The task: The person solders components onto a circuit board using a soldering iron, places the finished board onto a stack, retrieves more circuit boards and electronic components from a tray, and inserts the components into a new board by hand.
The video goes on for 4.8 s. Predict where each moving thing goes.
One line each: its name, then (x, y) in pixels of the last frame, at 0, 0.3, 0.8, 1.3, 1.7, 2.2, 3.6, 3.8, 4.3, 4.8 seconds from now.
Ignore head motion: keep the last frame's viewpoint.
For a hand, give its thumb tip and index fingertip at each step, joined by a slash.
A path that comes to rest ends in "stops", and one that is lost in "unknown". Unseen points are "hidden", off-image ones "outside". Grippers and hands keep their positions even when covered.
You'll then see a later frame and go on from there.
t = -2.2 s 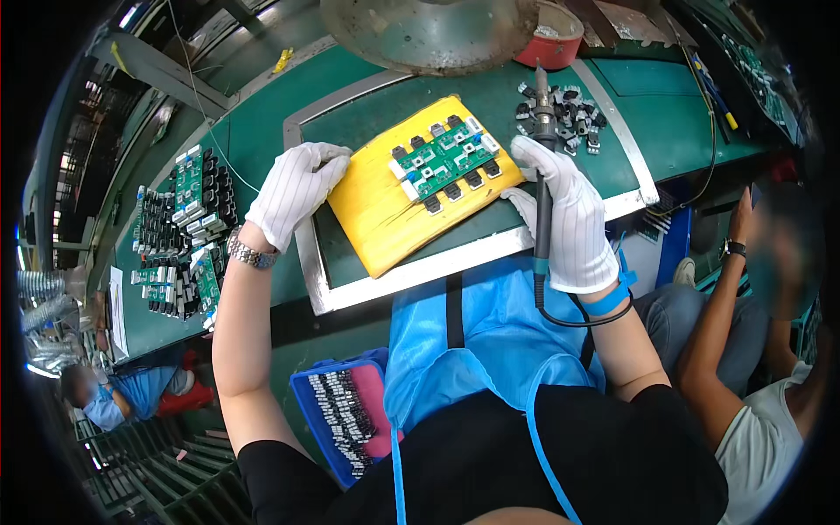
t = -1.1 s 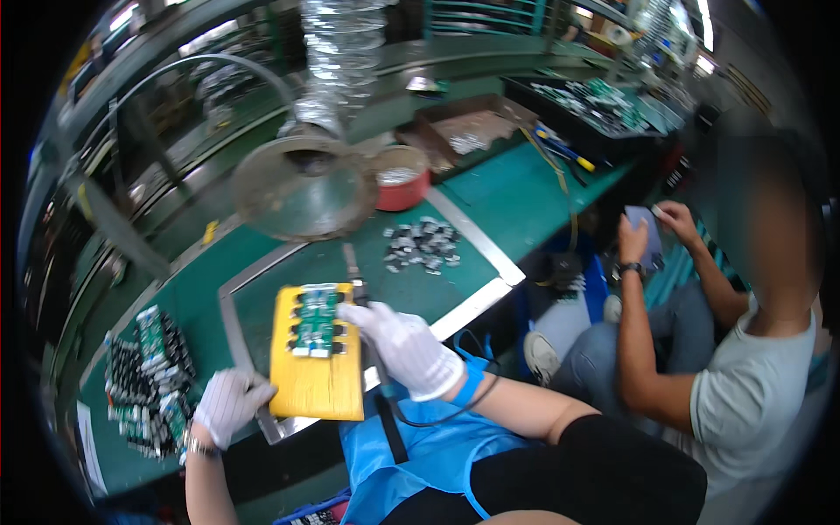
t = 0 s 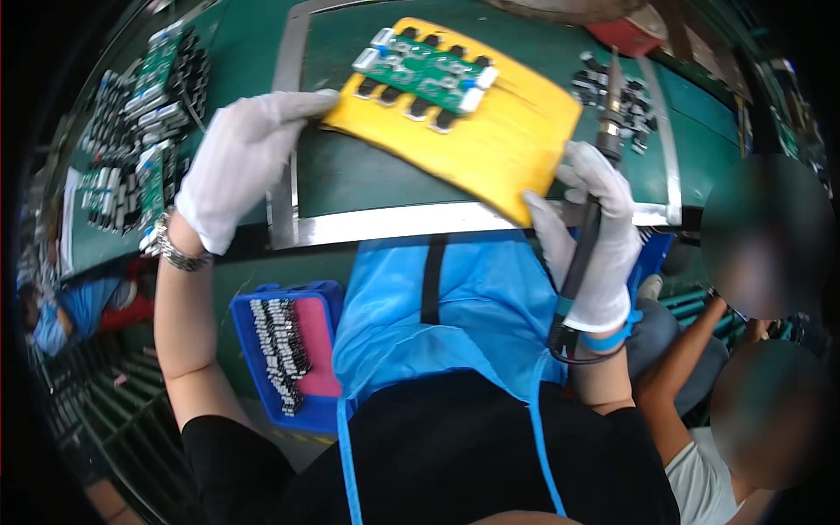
green circuit board with black transistors: (424, 74) (414, 97) (436, 91) stops
soldering iron: (597, 190) (612, 174) (588, 192) (590, 186) (638, 157) (623, 197) (576, 198) (550, 175) (583, 188) (577, 175)
solder wire: (197, 118) (197, 118) (208, 137) (227, 167) (358, 195) (409, 75) (433, 91) (434, 96) stops
left hand: (288, 122)/(320, 98) (293, 209)/(345, 178) (421, 304)/(453, 307) (382, 229)/(397, 211) (323, 206)/(319, 196) (354, 73)/(356, 60) (379, 100)/(380, 75) (366, 103)/(376, 79) (376, 121)/(393, 92) (378, 128)/(402, 96)
right hand: (534, 200)/(581, 156) (562, 160)/(598, 117) (497, 269)/(550, 230) (530, 213)/(537, 210) (678, 193)/(658, 135) (628, 208)/(659, 169) (621, 263)/(636, 214) (541, 224)/(548, 165) (556, 220)/(579, 201) (574, 197)/(598, 167)

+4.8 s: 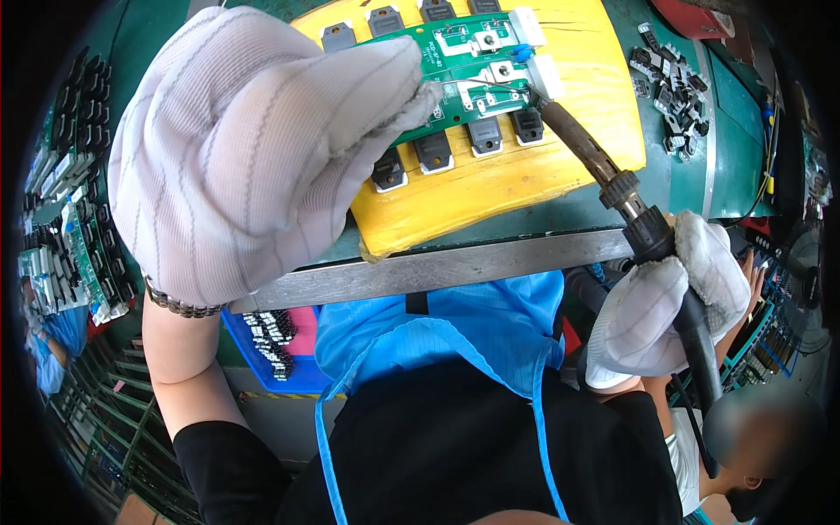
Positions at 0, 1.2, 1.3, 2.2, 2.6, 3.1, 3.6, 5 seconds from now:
soldering iron: (650, 236) (658, 226) (663, 230) (657, 215) (666, 226) (640, 212) (642, 207) (654, 215)
solder wire: (472, 83) (448, 86) (436, 82) (455, 96) (415, 80) (440, 97) (450, 104) (427, 93)
left hand: (356, 117)/(398, 71) (311, 84)/(337, 45) (304, 90)/(340, 56) (343, 97)/(379, 81) (318, 92)/(342, 72) (331, 106)/(359, 80) (352, 112)/(377, 93) (326, 115)/(357, 85)
right hand: (643, 277)/(674, 226) (668, 254)/(684, 201) (668, 259)/(687, 203) (675, 229)/(672, 187) (676, 248)/(689, 215) (647, 226)/(661, 190) (648, 216)/(665, 187) (673, 238)/(677, 190)

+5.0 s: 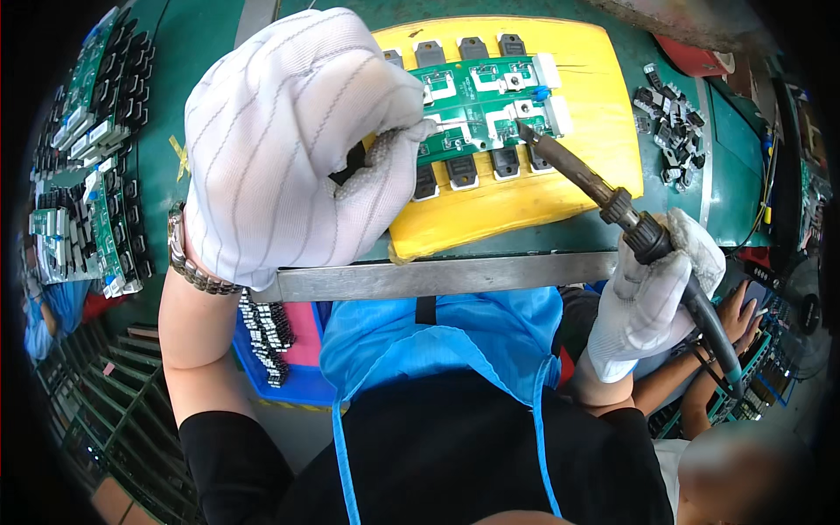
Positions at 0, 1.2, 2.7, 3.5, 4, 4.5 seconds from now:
soldering iron: (647, 239) (639, 236) (629, 214) (611, 219) (609, 215) (624, 219)
solder wire: (459, 122) (443, 94) (498, 190) (440, 151) (447, 150) (438, 150)
left hand: (371, 130)/(404, 108) (357, 77)/(385, 57) (421, 257)/(468, 205) (380, 190)/(399, 153) (388, 187)/(421, 149) (387, 174)/(403, 138)
right hand: (663, 259)/(670, 217) (647, 239)/(657, 221) (636, 219)/(648, 194) (623, 223)/(637, 196) (621, 221)/(634, 192) (643, 229)/(651, 198)

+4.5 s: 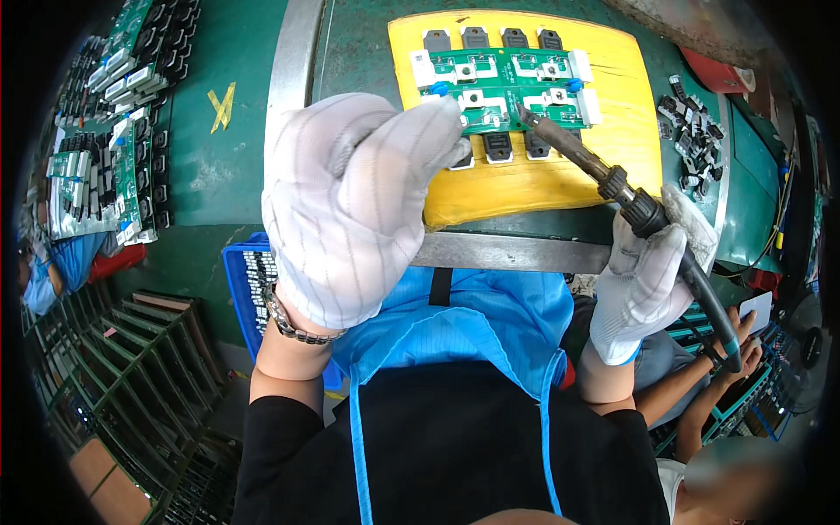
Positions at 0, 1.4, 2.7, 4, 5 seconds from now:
soldering iron: (644, 215) (616, 217) (734, 244) (625, 207) (620, 207)
solder wire: (478, 125) (475, 123) (327, 182) (397, 193) (415, 183)
left hand: (426, 144)/(448, 108) (426, 150)/(458, 112) (391, 266)/(433, 243) (360, 248)/(336, 256) (379, 254)/(364, 250)
right hand: (662, 225)/(670, 198) (607, 240)/(631, 201) (727, 276)/(740, 219) (669, 219)/(645, 176) (666, 235)/(642, 178)

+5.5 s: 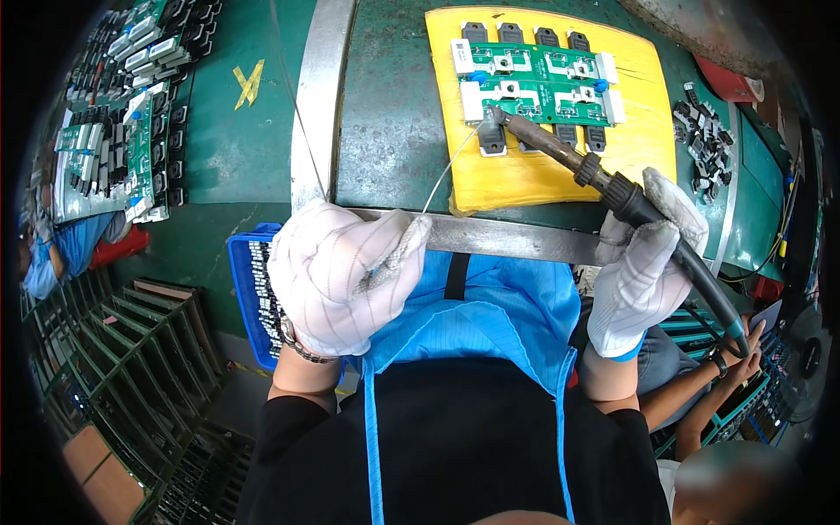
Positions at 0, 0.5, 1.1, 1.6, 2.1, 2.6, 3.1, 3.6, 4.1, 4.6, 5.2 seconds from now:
soldering iron: (627, 202) (622, 202) (616, 206) (635, 207) (635, 207) (661, 208) (697, 220) (768, 255) (798, 199) (797, 195) (782, 194)
solder wire: (449, 165) (455, 168) (461, 164) (475, 162) (481, 161) (476, 166) (474, 168) (395, 126) (358, 84) (344, 83) hidden
left hand: (414, 239)/(413, 218) (427, 241)/(430, 224) (446, 226)/(448, 210) (446, 226)/(457, 215) (454, 217)/(458, 206) (440, 224)/(453, 212) (454, 222)/(457, 210) (378, 185)/(372, 183) (319, 122)/(324, 93) (295, 128)/(294, 82) (473, 123)/(501, 28)
right hand: (665, 232)/(641, 182) (649, 248)/(652, 172) (630, 262)/(624, 174) (662, 241)/(662, 188) (658, 242)/(662, 186) (693, 241)/(690, 198) (729, 249)/(708, 206) (790, 273)/(774, 228) (762, 185)/(784, 184) (801, 203)/(790, 175) (772, 195)/(763, 161)

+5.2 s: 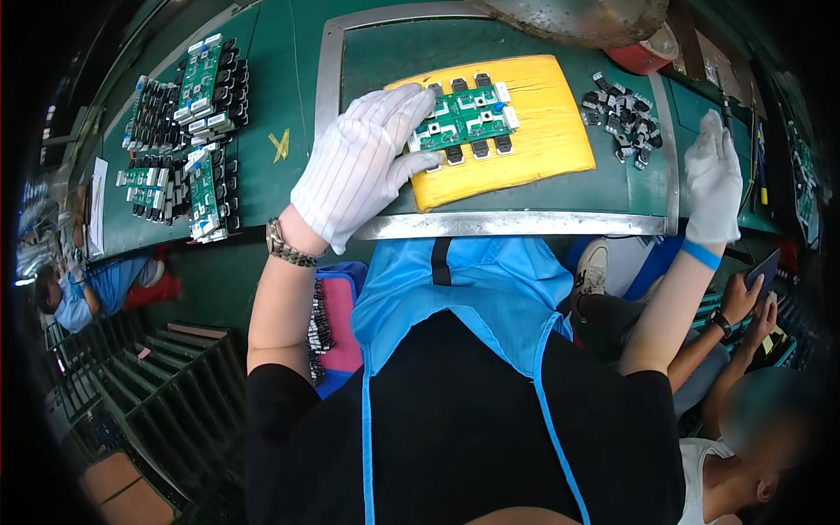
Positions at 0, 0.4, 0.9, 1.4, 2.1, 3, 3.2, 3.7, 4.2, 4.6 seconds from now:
green circuit board with black transistors: (459, 118) (423, 75) (369, 78) (184, 193) (203, 195) stops
left hand: (426, 154)/(429, 87) (345, 91)/(387, 78) (349, 135)/(351, 99) (208, 214)/(175, 205) (239, 198)/(167, 194) (240, 250)/(215, 256) (260, 256)/(263, 266) (311, 174)/(301, 204) (304, 159)/(288, 149) (311, 149)/(295, 139)
right hand: (727, 143)/(710, 115) (692, 170)/(676, 145) (675, 171)/(676, 152) (664, 161)/(665, 143) (649, 160)/(650, 143) (667, 162)/(669, 144) (644, 156)/(636, 143) (649, 169)/(630, 159) (665, 182)/(636, 183) (660, 182)/(649, 173)

